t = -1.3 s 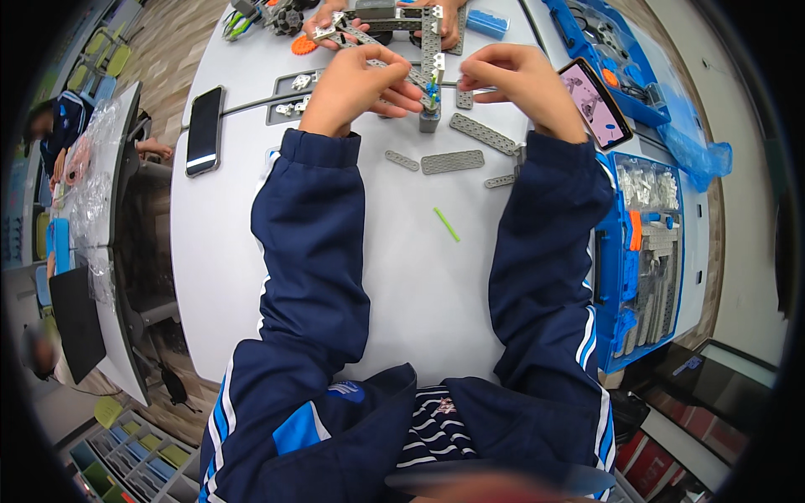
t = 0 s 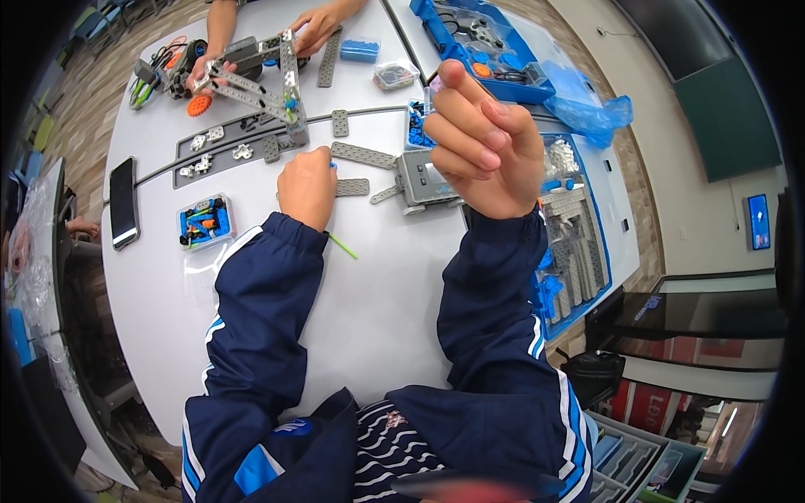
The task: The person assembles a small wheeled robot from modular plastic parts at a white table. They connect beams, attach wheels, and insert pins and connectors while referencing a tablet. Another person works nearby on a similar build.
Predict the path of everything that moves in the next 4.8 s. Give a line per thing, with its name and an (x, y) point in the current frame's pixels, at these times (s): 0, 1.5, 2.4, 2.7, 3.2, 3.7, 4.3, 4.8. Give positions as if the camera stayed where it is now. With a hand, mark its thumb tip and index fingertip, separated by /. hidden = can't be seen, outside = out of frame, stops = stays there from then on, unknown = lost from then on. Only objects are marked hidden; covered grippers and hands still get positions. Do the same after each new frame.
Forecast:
green plastic shaft: (342, 246) (342, 246) (342, 246) (342, 246) (342, 246) (342, 246) (328, 222) (206, 220)
left hand: (331, 170)/(325, 162) (252, 2)/(241, 9) outside (260, 98)/(262, 131) (228, 240)/(240, 221) (241, 341)/(259, 328) (209, 261)/(183, 240) (182, 247)/(187, 232)
right hand: (494, 99)/(444, 64) (250, 313)/(239, 306) (247, 322)/(240, 310) (247, 238)/(229, 181) (245, 270)/(208, 250) (279, 350)/(242, 356) (338, 223)/(341, 218) (225, 206)/(226, 202)

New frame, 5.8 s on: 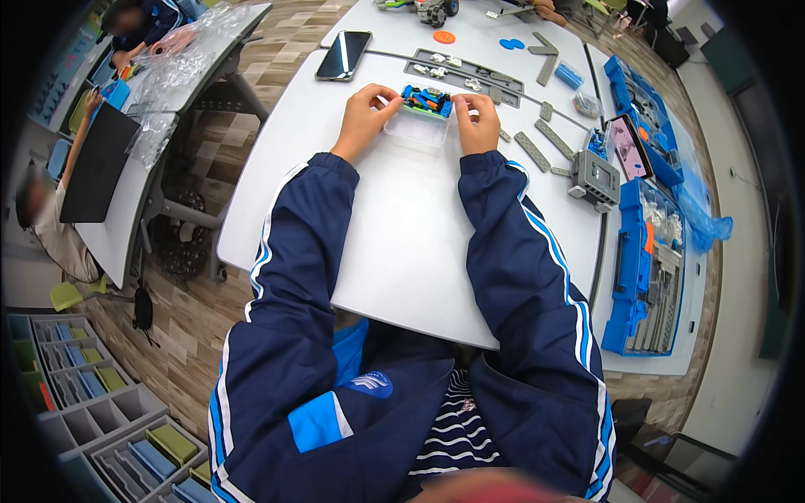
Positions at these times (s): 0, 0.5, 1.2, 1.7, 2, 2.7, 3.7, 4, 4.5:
left hand: (401, 102)/(398, 101) (394, 92)/(393, 83) (410, 146)/(405, 75) (416, 148)/(409, 81) (415, 148)/(409, 82) (414, 157)/(410, 82) (408, 145)/(405, 77) (399, 97)/(395, 76) (413, 106)/(413, 84)
right hand: (454, 101)/(455, 99) (461, 104)/(464, 96) (632, 167)/(644, 158) (635, 162)/(643, 162) (630, 165)/(643, 161) (634, 165)/(640, 162) (659, 160)/(664, 158) (671, 160)/(680, 158) (666, 179)/(677, 170)

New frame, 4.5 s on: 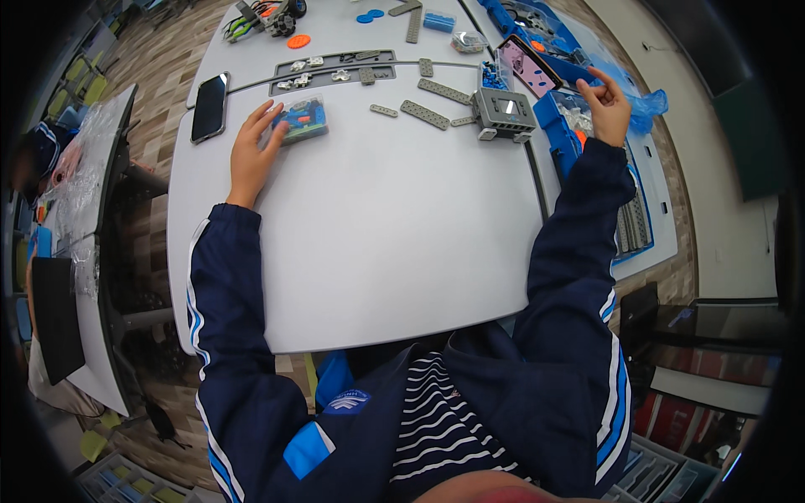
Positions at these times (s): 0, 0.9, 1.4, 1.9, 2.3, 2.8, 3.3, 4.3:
clear hinged box of colorful parts: (301, 121) (249, 120) stops
blue round gear: (375, 14) (375, 14) (375, 14) (370, 15) (378, 12) (383, 5) (360, 87) (335, 139)
blue round gear: (364, 19) (364, 19) (364, 19) hidden hidden hidden (354, 90) (323, 153)
left hand: (288, 127)/(281, 105) (257, 133)/(227, 124) (359, 54)/(350, 33) (374, 19)/(357, 11) (383, 14)/(374, 6) (386, 6)/(378, 0) (360, 96)/(361, 76) (345, 154)/(343, 122)
right hand: (578, 82)/(586, 68) (365, 264)/(356, 261) (311, 300)/(302, 300) (303, 278)/(283, 259) (300, 284)/(283, 262) (317, 273)/(298, 255) (338, 209)/(334, 206) (356, 64)/(356, 56)

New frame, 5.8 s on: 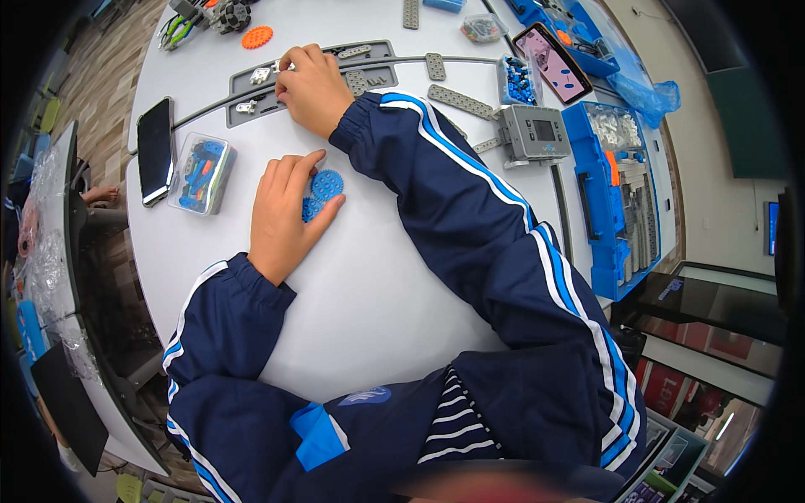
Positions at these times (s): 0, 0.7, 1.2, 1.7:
left hand: (334, 198)/(322, 156) (329, 190)/(317, 150) (327, 192)/(311, 143) (327, 194)/(314, 144)
right hand: (285, 96)/(282, 97) (295, 80)/(295, 72) (326, 161)/(320, 156) (328, 167)/(323, 161)

